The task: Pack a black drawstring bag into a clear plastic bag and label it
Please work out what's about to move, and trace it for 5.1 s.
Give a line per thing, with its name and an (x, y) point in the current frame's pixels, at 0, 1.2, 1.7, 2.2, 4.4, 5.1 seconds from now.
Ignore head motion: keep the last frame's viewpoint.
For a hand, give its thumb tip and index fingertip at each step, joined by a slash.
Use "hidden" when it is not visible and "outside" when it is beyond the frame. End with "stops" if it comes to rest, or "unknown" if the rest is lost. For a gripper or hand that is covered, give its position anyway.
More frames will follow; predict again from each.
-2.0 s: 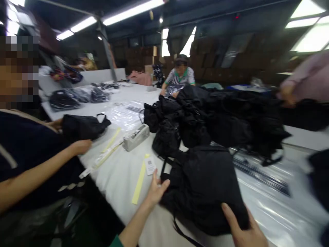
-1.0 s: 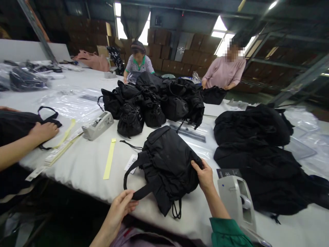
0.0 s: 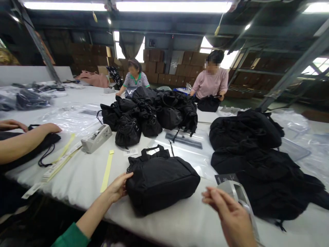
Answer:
black drawstring bag: (162, 182) (158, 198) (157, 192) (151, 198) (122, 180) (136, 180)
left hand: (133, 171)/(132, 174) (131, 179)/(132, 181) (121, 184)/(132, 163) (137, 160)/(137, 155) unknown
right hand: (203, 194)/(198, 190) (193, 160)/(189, 155) (174, 161)/(171, 165) unknown

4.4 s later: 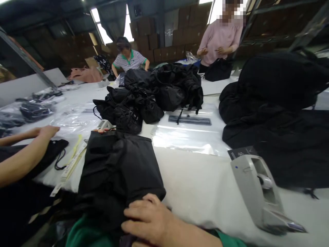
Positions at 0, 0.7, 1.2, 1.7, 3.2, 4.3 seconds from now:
black drawstring bag: (121, 175) (137, 173) (152, 172) (152, 177) (152, 169) (148, 172)
right hand: (137, 240)/(125, 223) (135, 174)/(137, 146) (167, 164)/(167, 157) (156, 192)/(161, 177) (178, 160)/(183, 159) (190, 158)/(183, 171)

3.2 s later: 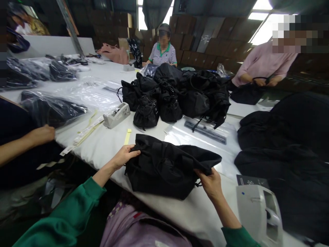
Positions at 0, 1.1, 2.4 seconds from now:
left hand: (142, 151)/(141, 152) (132, 166)/(128, 177) unknown
right hand: (195, 167)/(198, 168) (216, 171)/(201, 180) (175, 151)/(169, 148)

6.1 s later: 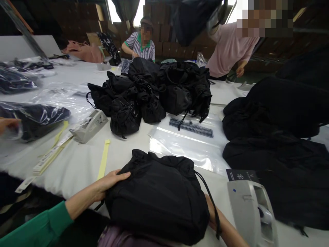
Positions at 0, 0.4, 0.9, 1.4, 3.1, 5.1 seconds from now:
black drawstring bag: (157, 196) (158, 195) (158, 197) (162, 176) stops
clear plastic bag: hidden hidden hidden (183, 141) (183, 138) (175, 137)
left hand: (131, 173)/(132, 175) (119, 175)/(116, 181) (159, 174)/(163, 155) (166, 144)/(165, 141) (170, 138)/(166, 140) (136, 146)/(134, 144)
right hand: (193, 192)/(186, 193) (211, 203)/(207, 198) (208, 191)/(203, 175) (192, 148)/(193, 150) (199, 123)/(204, 131) (212, 151)/(215, 154)

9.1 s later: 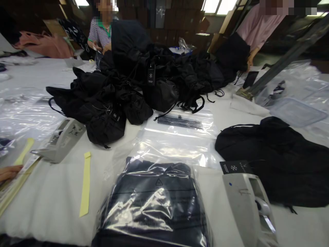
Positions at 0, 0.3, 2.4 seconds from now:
clear plastic bag: hidden (153, 184) (152, 219)

